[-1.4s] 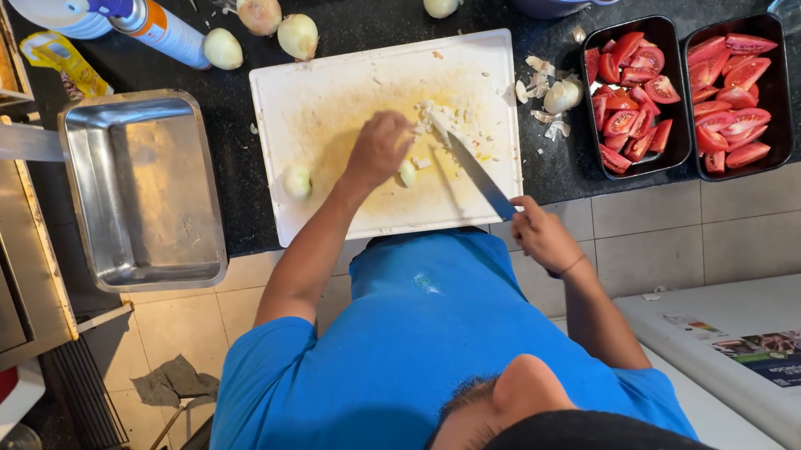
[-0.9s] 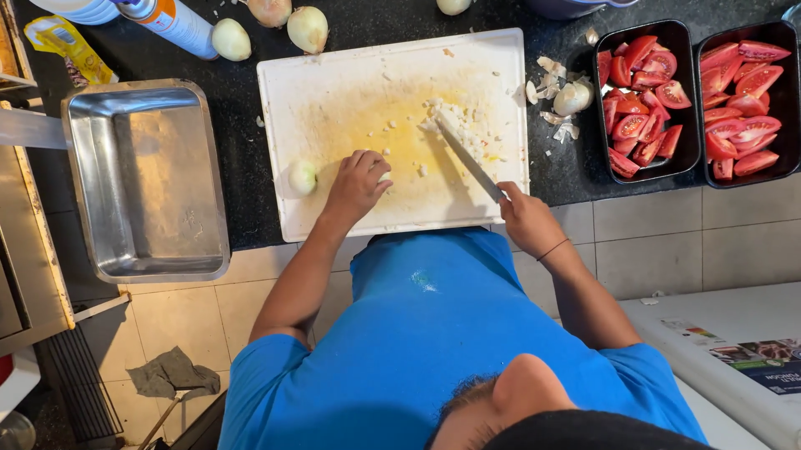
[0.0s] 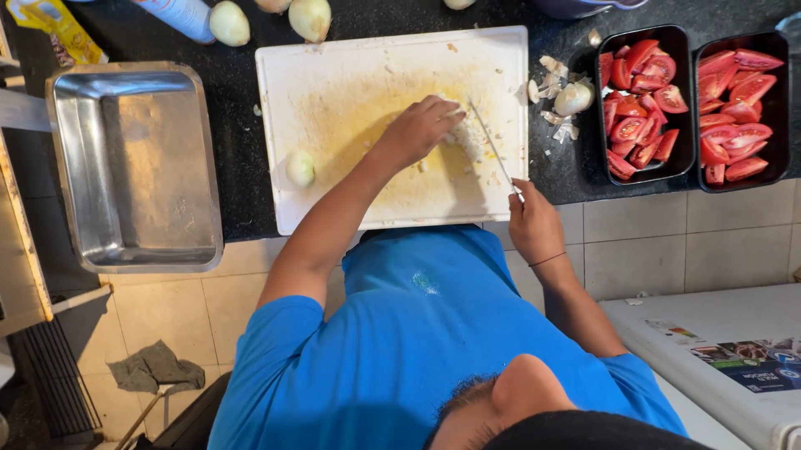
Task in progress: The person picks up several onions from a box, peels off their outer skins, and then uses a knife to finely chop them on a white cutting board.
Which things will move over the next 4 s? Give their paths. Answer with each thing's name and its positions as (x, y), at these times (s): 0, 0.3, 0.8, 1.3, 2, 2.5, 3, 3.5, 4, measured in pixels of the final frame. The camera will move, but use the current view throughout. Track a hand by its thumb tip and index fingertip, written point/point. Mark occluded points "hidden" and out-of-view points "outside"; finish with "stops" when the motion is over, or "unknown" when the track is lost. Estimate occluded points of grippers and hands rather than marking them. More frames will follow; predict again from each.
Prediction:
kitchen knife: (497, 154) (481, 160) (463, 135) (441, 129) (433, 134) (431, 142) (415, 157) (396, 164) (440, 153)
peeled onion wedge: hidden hidden (369, 166) (369, 166) (369, 166) (369, 166) (375, 172) (364, 175) (360, 181)
small onion slice: (454, 112) (438, 137) (440, 146) (431, 146) (430, 149) hidden hidden hidden hidden
left hand: (446, 135)/(461, 118) (433, 147)/(433, 139) (440, 150)/(436, 145) (429, 153)/(426, 148) (428, 154)/(424, 149) (425, 157)/(423, 152) (380, 178)/(376, 165) (368, 197)/(371, 179) (425, 180)/(439, 161)
right hand: (514, 195)/(514, 181) (503, 206)/(501, 192) (480, 185)/(483, 172) (462, 177)/(464, 161) (455, 186)/(456, 177) (456, 192)/(456, 186) (441, 199)/(444, 196) (424, 199)/(427, 193) (467, 195)/(469, 175)

